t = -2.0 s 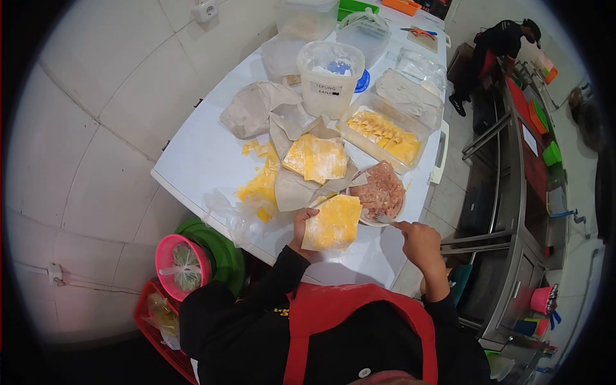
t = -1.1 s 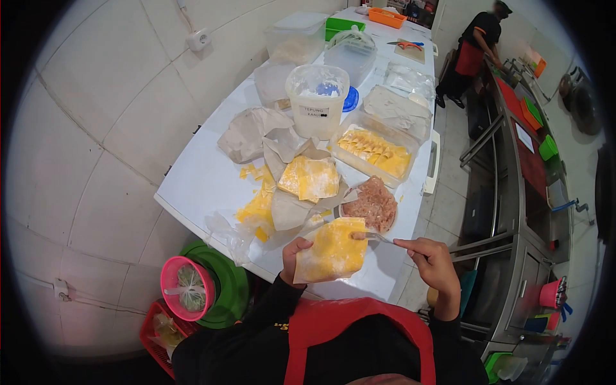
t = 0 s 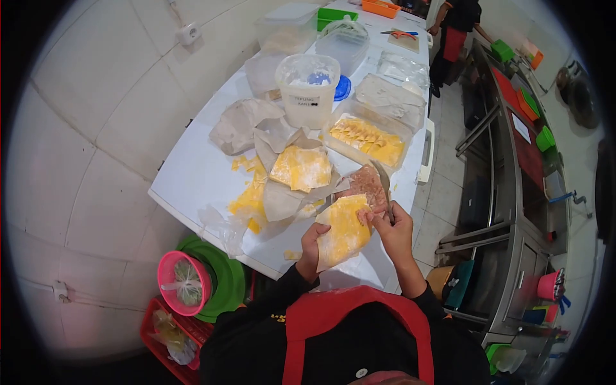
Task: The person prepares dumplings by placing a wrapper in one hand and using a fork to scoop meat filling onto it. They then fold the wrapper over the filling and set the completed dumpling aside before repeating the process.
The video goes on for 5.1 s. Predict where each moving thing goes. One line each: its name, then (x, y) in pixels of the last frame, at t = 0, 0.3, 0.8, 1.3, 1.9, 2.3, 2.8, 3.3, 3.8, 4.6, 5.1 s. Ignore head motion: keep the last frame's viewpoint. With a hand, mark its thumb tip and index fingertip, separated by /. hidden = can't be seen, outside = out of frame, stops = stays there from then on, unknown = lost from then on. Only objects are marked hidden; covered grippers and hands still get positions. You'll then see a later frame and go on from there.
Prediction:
metal fork: (388, 195) (386, 196) (387, 187) (363, 188) (384, 175) (394, 166) (397, 177) (385, 161) (391, 157) (366, 188) (362, 191)
small stack of yellow wrappers: (343, 231) (339, 229) (335, 226) (303, 220) (305, 220) (307, 220) (306, 221) (302, 219) (303, 218) (331, 222) (331, 223)
yellow dumpling wrapper: (343, 231) (339, 229) (335, 226) (304, 220) (306, 221) (307, 220) (307, 221) (302, 219) (304, 218) (332, 221) (334, 221)
left hand: (325, 226)/(347, 207) (321, 227)/(345, 199) (314, 219)/(338, 197) (281, 216)/(301, 191) (283, 216)/(303, 193) (284, 215)/(305, 190) (283, 217)/(304, 193) (279, 216)/(300, 192) (280, 214)/(302, 192) (312, 218)/(338, 187) (313, 220)/(339, 188)
right hand: (369, 216)/(374, 215) (367, 222)/(375, 212) (374, 212)/(374, 211) (370, 203)/(367, 202) (392, 191)/(388, 185) (391, 187)/(389, 188) (386, 198)/(390, 195) (384, 179)/(380, 180) (393, 173)/(389, 174) (354, 210)/(357, 207) (353, 212)/(358, 206)

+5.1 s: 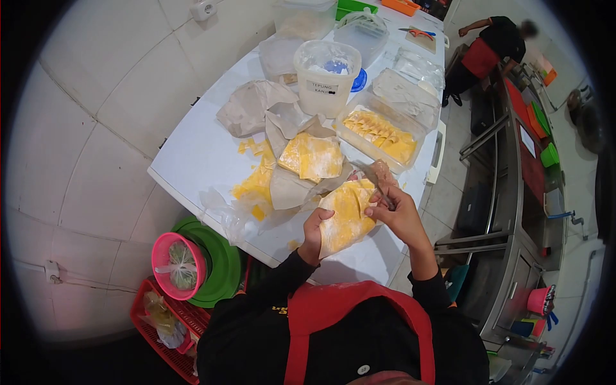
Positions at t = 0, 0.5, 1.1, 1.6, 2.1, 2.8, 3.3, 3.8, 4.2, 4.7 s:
metal fork: (378, 187) (371, 182) (376, 189) (367, 222) (410, 208) (392, 135) (393, 140) (401, 190) (387, 219) (384, 217)
small stack of yellow wrappers: (346, 218) (346, 217) (354, 223) (358, 207) (327, 192) (277, 201) (287, 207) (297, 213) (317, 222) (318, 225)
yellow dumpling wrapper: (347, 216) (348, 215) (356, 221) (359, 205) (402, 226) (392, 145) (396, 150) stops
yellow dumpling wrapper: hidden hidden hidden hidden (327, 192) (277, 201) (287, 207) (297, 213) (317, 222) (318, 225)
left hand: (328, 213)/(355, 182) (336, 217)/(356, 191) (340, 215)/(360, 201) (332, 188)/(362, 184) (299, 182)/(323, 169) (249, 200)/(263, 176) unknown
right hand: (367, 208)/(373, 202) (363, 213)/(370, 207) (369, 214)/(372, 210) (387, 223)/(380, 212) (422, 212)/(414, 199) (403, 144)/(401, 137) (402, 143)/(405, 145) (418, 196)/(409, 191) (401, 238)/(394, 226) (399, 233)/(392, 224)

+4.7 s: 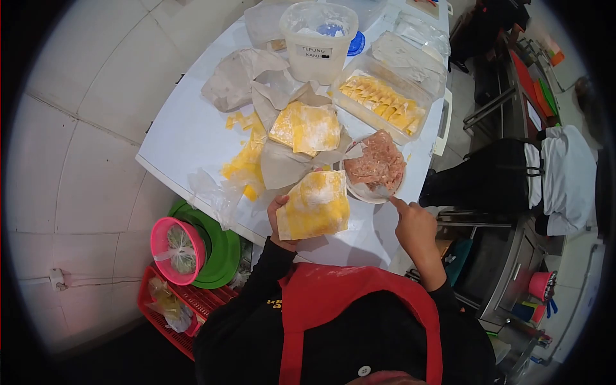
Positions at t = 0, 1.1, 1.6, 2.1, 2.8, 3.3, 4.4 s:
metal fork: (388, 195) (406, 196) (388, 203) (411, 207) (350, 182) (353, 172) (364, 78)
small stack of yellow wrappers: (314, 206) (313, 201) (318, 217) (329, 221) (326, 210) (329, 210) (311, 201)
yellow dumpling wrapper: (314, 206) (314, 201) (320, 217) (330, 220) (330, 207) (334, 206) (375, 101)
left hand: (284, 196)/(316, 175) (280, 192)/(315, 175) (278, 202)/(331, 177) (295, 199)/(341, 181) (305, 200)/(338, 166) (310, 202)/(344, 169) (285, 191)/(324, 165)
right hand: (404, 214)/(396, 203) (424, 207)/(412, 198) (419, 217)/(402, 204) (437, 207)/(422, 199) (355, 203)/(361, 200) (355, 202)/(363, 192) (384, 95)/(380, 87)

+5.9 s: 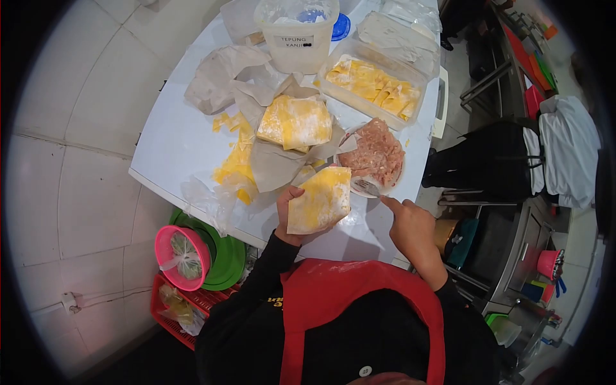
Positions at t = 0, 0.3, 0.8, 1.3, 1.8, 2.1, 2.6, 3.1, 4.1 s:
metal fork: (377, 194) (387, 185) (385, 186) (380, 189) (389, 190) (388, 189) (407, 206) (392, 215) (382, 175)
small stack of yellow wrappers: (321, 201) (319, 199) (320, 200) (320, 201) (321, 202) (319, 203) (319, 211) (327, 226) (326, 216)
yellow dumpling wrapper: (321, 201) (319, 200) (319, 200) (319, 202) (319, 203) (317, 204) (318, 212) (325, 227) (327, 216)
left hand: (298, 188)/(330, 174) (299, 187)/(329, 173) (298, 189)/(328, 174) (299, 188)/(330, 173) (301, 189)/(329, 174) (299, 191)/(329, 173) (293, 198)/(324, 186) (298, 211)/(335, 201) (307, 210)/(342, 166)
right hand: (402, 218)/(387, 199) (405, 205)/(394, 190) (405, 208)/(391, 192) (401, 206)/(388, 192) (409, 207)/(394, 192) (411, 208)/(395, 192) (427, 211)/(410, 207) (426, 216)/(406, 210) (369, 196)/(367, 193)

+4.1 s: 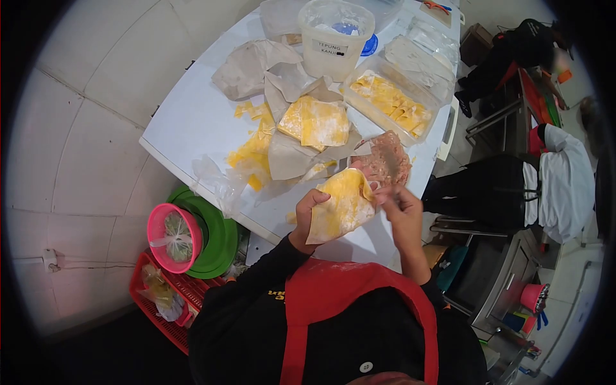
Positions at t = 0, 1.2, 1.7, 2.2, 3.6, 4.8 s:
metal fork: (394, 177) (374, 164) (387, 82) (392, 84) (401, 191) (404, 190)
small stack of yellow wrappers: (340, 206) (339, 195) (318, 185) (301, 189) (333, 200) (336, 204)
yellow dumpling wrapper: (342, 204) (341, 192) (382, 101) (374, 88) stops
yellow dumpling wrapper: hidden hidden (318, 185) (301, 189) (333, 200) (336, 204)
left hand: (324, 196)/(360, 164) (322, 181)/(355, 159) (294, 175)/(328, 150) (278, 180)/(308, 154) (317, 184)/(350, 172) (319, 189)/(350, 176)
right hand: (380, 194)/(378, 192) (363, 195)/(365, 186) (399, 99)/(399, 94) (401, 87)/(401, 84) (418, 214)/(408, 197) (420, 204)/(411, 195)

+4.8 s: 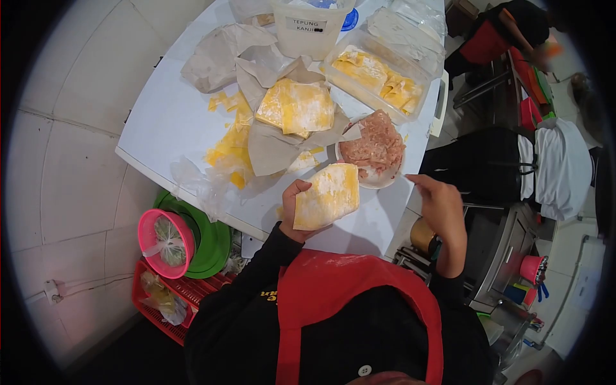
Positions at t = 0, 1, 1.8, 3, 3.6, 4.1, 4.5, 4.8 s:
metal fork: (400, 175) (410, 181) (405, 196) (376, 155) (373, 140) (381, 65) (367, 58) (377, 61)
small stack of yellow wrappers: (327, 196) (317, 198) (320, 209) (333, 198) (339, 189) (332, 186) (321, 184) (314, 182)
yellow dumpling wrapper: (327, 196) (317, 198) (320, 209) (335, 195) (341, 186) (371, 94) (364, 77) (368, 77)
left hand: (307, 182)/(340, 164) (298, 183)/(331, 166) (295, 193)/(331, 181) (317, 195)/(349, 153) (323, 179)/(352, 145) (305, 177)/(340, 145) unknown
right hand: (419, 190)/(408, 180) (430, 188)/(416, 183) (438, 196)/(419, 187) (355, 188)/(364, 174) (356, 179)/(364, 165) (383, 76)/(380, 73) (367, 64)/(369, 60) (379, 64)/(385, 58)

